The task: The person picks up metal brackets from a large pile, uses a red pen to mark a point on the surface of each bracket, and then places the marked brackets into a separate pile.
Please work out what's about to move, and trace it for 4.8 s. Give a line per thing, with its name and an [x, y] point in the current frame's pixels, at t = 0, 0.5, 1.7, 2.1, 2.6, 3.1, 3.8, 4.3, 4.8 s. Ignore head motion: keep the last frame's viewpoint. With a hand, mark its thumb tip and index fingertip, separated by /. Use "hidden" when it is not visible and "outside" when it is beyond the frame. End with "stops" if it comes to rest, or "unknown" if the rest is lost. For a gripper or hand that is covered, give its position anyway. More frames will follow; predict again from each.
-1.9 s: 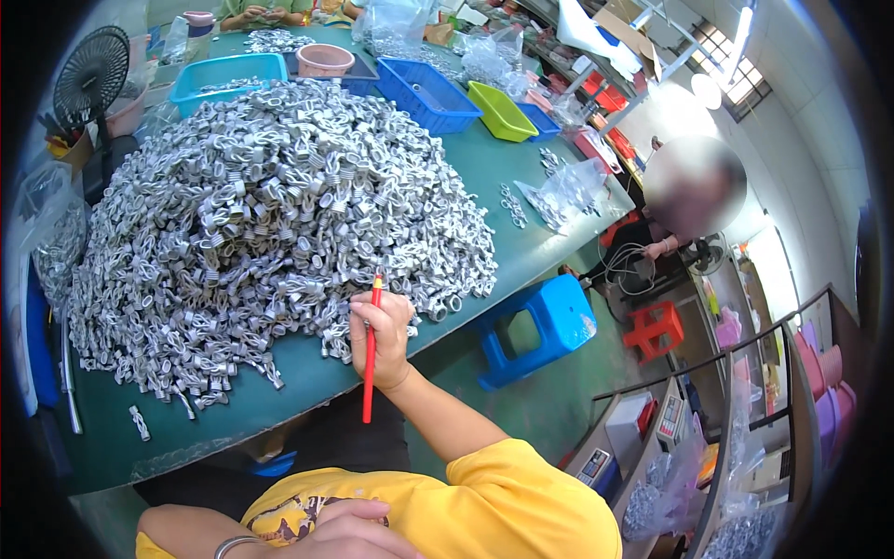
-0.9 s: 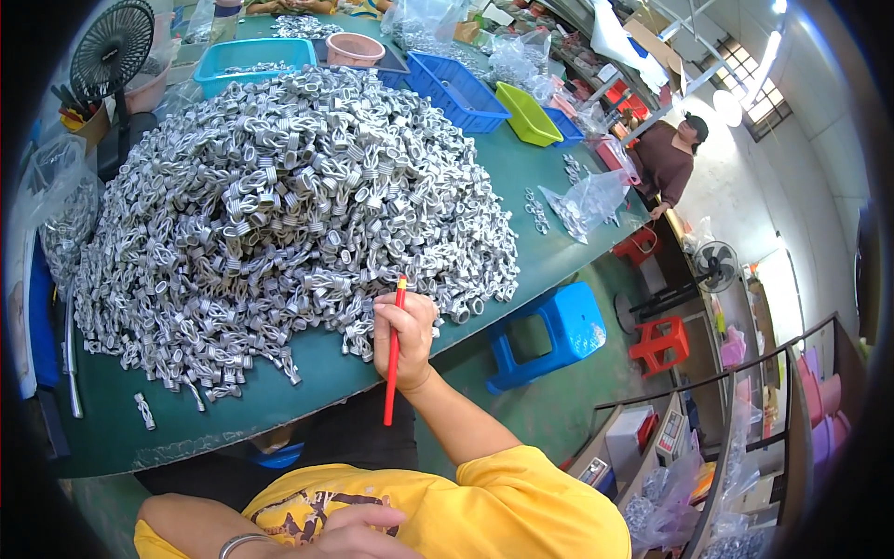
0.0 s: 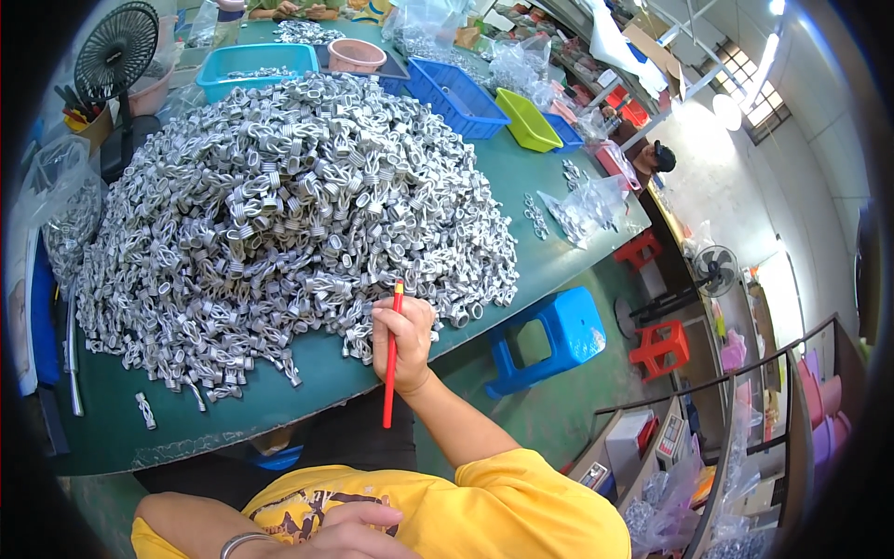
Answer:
red marking pencil: [393, 354] [393, 353] [477, 274] [596, 148] [596, 149] [519, 195] [275, 353] [326, 374] [296, 414]
right hand: [377, 314]/[378, 310] [377, 315]/[378, 309] [470, 210]/[469, 192] [583, 149]/[582, 155] [585, 149]/[585, 158] [573, 124]/[568, 129] [252, 321]/[239, 310] [264, 357]/[266, 350] [246, 409]/[244, 387]

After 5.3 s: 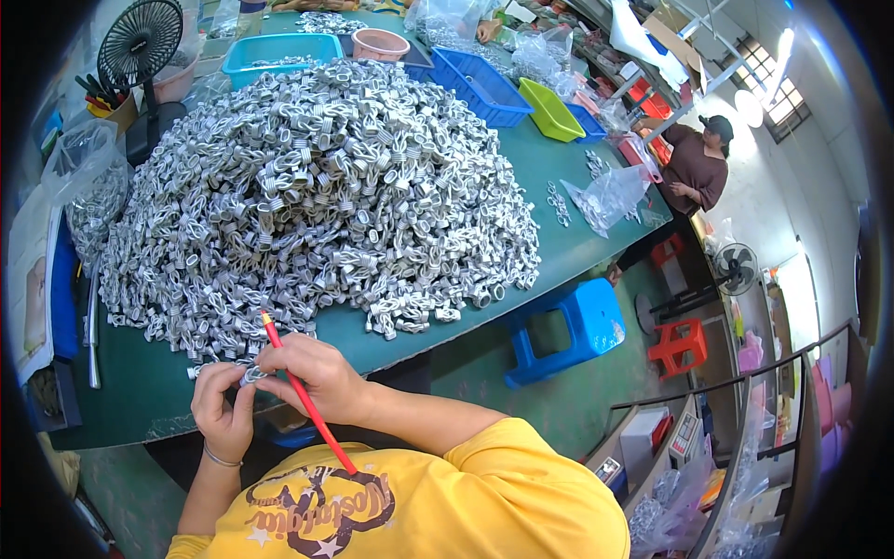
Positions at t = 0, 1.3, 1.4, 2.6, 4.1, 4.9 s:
red marking pencil: [304, 395] [362, 390] [364, 389] [385, 376] [372, 398] [369, 371]
silver metal bracket: [253, 375] [296, 389] [297, 388] hidden hidden hidden
silver metal bracket: hidden [298, 343] [298, 343] [328, 337] [309, 394] hidden
silver metal bracket: hidden hidden hidden hidden [284, 335] [290, 361]
left hand: [249, 381]/[240, 371] [285, 407]/[274, 390] [284, 407]/[274, 390] [303, 439]/[299, 419] [300, 404]/[295, 387] [304, 428]/[299, 399]
right hand: [266, 384]/[269, 366] [315, 391]/[325, 365] [316, 393]/[328, 364] [340, 344]/[353, 341] [323, 391]/[348, 370] [327, 349]/[340, 341]

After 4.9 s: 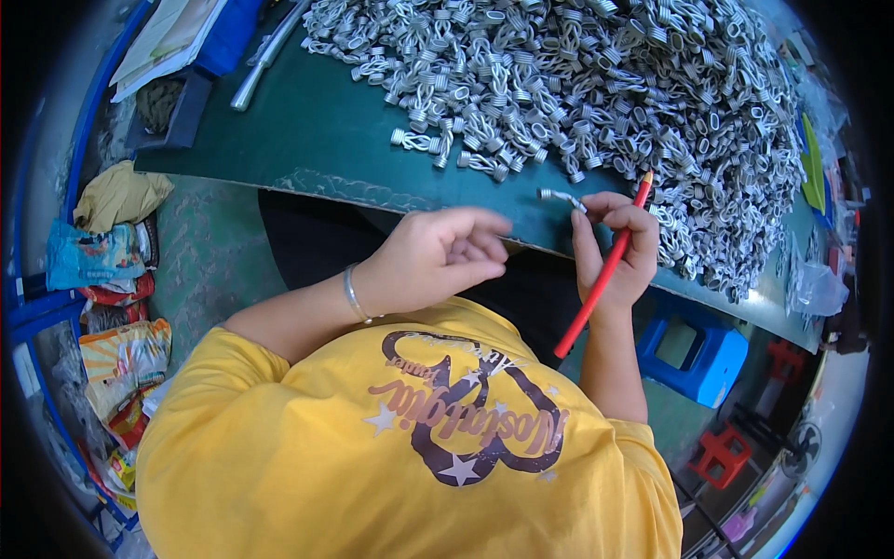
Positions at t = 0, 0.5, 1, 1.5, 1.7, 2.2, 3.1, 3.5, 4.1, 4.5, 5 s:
red marking pencil: [609, 267] [603, 278] [611, 289] [586, 240] [576, 227] [615, 286] [605, 253] [587, 214] [588, 280] [593, 267] [552, 209]
silver metal bracket: [562, 198] [532, 233] [539, 238] [463, 246] hidden hidden hidden hidden hidden hidden hidden
silver metal bracket: hidden hidden hidden [572, 169] [569, 172] [541, 221] [463, 268] hidden hidden hidden hidden
silver metal bracket: hidden hidden hidden hidden hidden hidden hidden [581, 158] [515, 232] [476, 303] hidden
left hand: [488, 275]/[504, 240] [511, 243]/[518, 213] [509, 238]/[521, 215] [439, 249]/[450, 234] [451, 268]/[463, 250] [512, 229]/[529, 189] [448, 273]/[462, 250] [470, 291]/[486, 263] [494, 245]/[504, 207] [458, 285]/[463, 274] [467, 289]/[477, 266]
right hand: [578, 213]/[606, 217] [559, 240]/[588, 229] [544, 265]/[602, 250] [576, 196]/[595, 196] [568, 189]/[587, 189] [565, 238]/[588, 236] [589, 200]/[606, 203] [587, 176]/[596, 169] [532, 246]/[564, 234] [550, 219]/[574, 221] [542, 165]/[545, 157]

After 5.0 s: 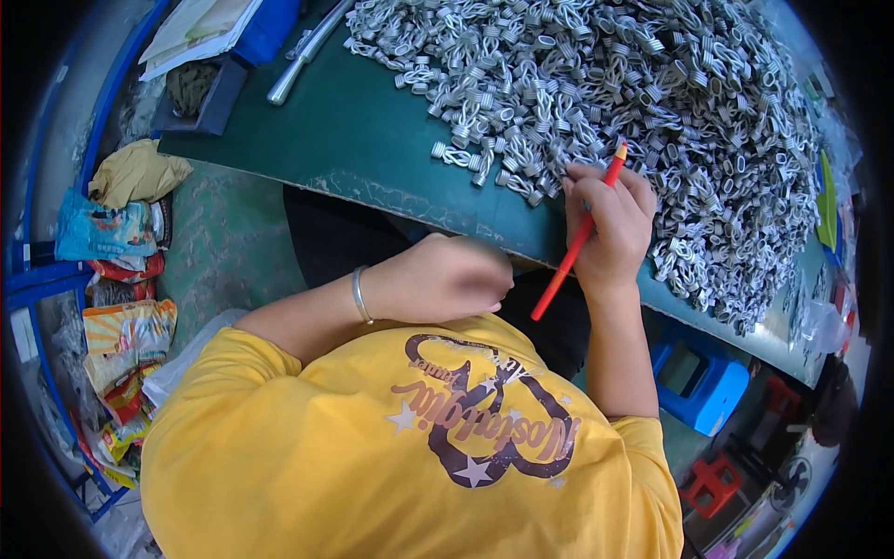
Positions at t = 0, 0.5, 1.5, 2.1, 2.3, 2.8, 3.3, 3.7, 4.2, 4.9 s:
red marking pencil: [581, 235] [590, 236] [629, 310] [590, 243] [599, 260] [623, 304] [633, 320] [606, 315] [560, 234] [615, 307]
silver metal bracket: hidden [567, 183] [565, 253] hidden hidden hidden hidden hidden hidden hidden
silver metal bracket: hidden hidden hidden [577, 185] [574, 188] [550, 258] [564, 258] [543, 273] hidden hidden
silver metal bracket: hidden hidden hidden hidden hidden hidden hidden hidden [545, 184] [550, 261]
left hand: [491, 304]/[502, 283] [516, 232]/[530, 200] [524, 254]/[534, 230] [469, 289]/[483, 261] [484, 287]/[502, 258] [524, 261]/[538, 233] [524, 265]/[541, 238] [517, 277]/[529, 265] [473, 284]/[481, 259] [529, 268]/[542, 237]
right hand: [574, 190]/[579, 184] [575, 194]/[589, 191] [568, 271]/[621, 264] [588, 204]/[596, 197] [584, 213]/[597, 211] [574, 264]/[594, 257] [571, 276]/[625, 273] [548, 278]/[596, 276] [548, 202]/[564, 191] [566, 268]/[601, 261]

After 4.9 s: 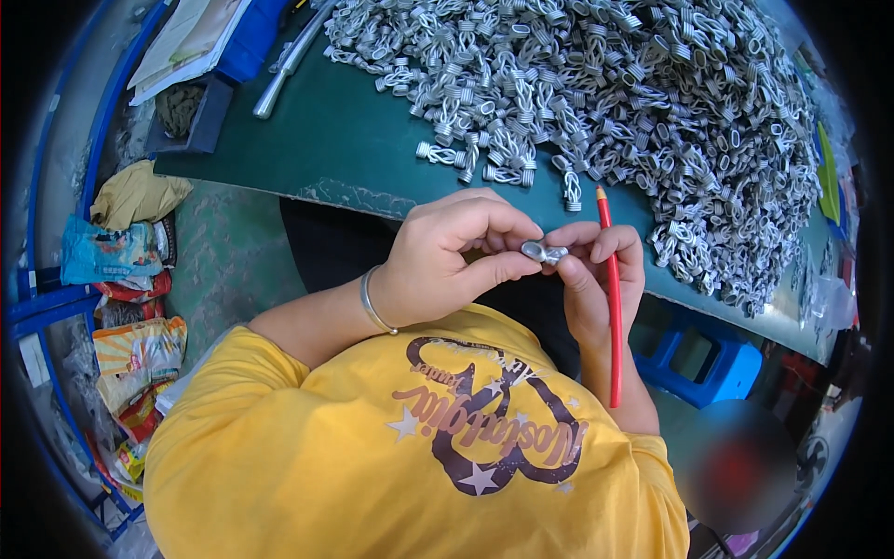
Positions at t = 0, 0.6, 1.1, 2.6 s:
red marking pencil: [615, 296] [607, 266] [610, 298] [543, 242]
silver metal bracket: [543, 253] [477, 279] hidden hidden
silver metal bracket: [571, 189] [571, 189] [546, 236] hidden
left hand: [522, 261]/[532, 229] [460, 286]/[480, 260] [517, 263]/[531, 220] [496, 212]/[510, 193]
right hand: [561, 259]/[597, 250] [576, 221]/[604, 214] [561, 253]/[595, 250] [528, 213]/[534, 202]

